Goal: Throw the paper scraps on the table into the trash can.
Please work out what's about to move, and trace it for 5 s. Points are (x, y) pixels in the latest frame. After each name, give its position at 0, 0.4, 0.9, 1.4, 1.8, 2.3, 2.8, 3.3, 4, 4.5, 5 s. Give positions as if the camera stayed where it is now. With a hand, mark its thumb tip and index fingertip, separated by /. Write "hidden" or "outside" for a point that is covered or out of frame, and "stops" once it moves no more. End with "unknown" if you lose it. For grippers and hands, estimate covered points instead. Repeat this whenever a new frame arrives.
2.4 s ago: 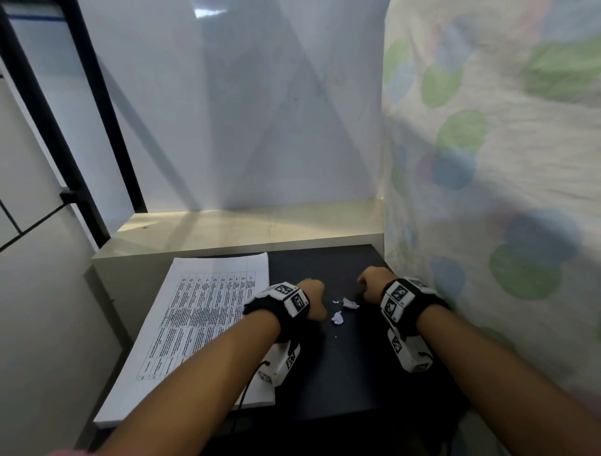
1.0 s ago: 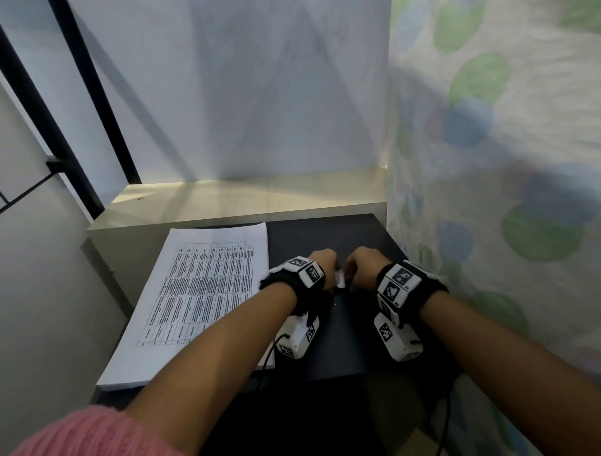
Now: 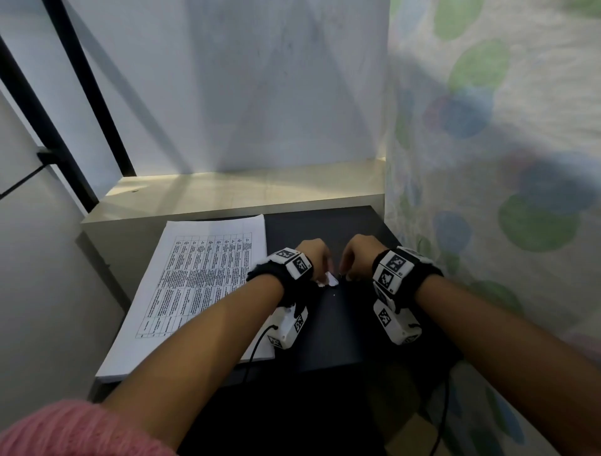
small crumpled white paper scrap: (331, 280) (311, 280) (313, 278) (312, 283) (312, 282) (316, 278) (324, 280) (333, 284) (324, 281) (293, 276) (279, 283)
left hand: (322, 279)/(329, 273) (302, 280)/(305, 274) (310, 287)/(301, 278) (310, 288)/(300, 278) (309, 286)/(300, 276) (314, 285)/(304, 274) (316, 288)/(323, 267) (334, 282)/(335, 279) (328, 279)/(323, 279) (294, 269)/(292, 273) (275, 282)/(274, 286)
right hand: (349, 276)/(342, 270) (332, 279)/(323, 272) (330, 278)/(327, 275) (330, 280)/(325, 281) (330, 283)/(323, 279) (347, 270)/(340, 267) (346, 274)/(343, 272) (358, 275)/(354, 267) (349, 286)/(343, 284) (336, 279)/(338, 274) (333, 281)/(338, 285)

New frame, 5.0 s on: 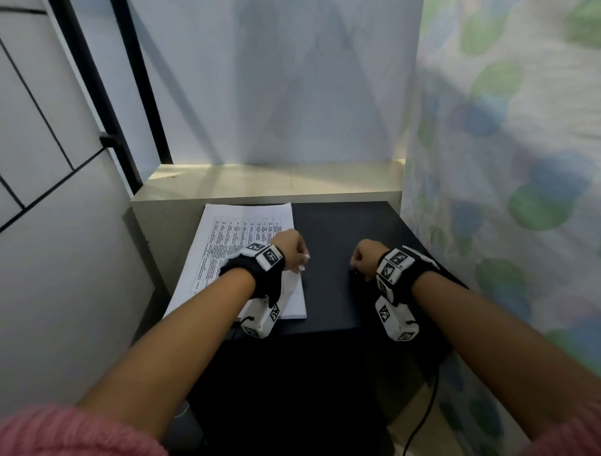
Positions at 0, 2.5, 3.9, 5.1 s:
small crumpled white paper scrap: (303, 264) (172, 379) hidden hidden

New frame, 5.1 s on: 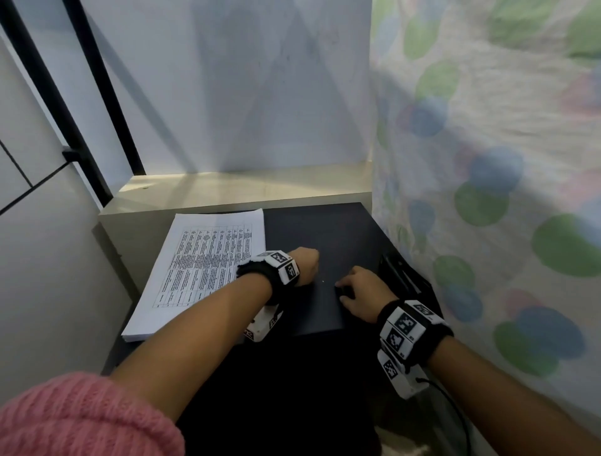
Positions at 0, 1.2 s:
left hand: (314, 267)/(309, 266) (326, 271)/(322, 273)

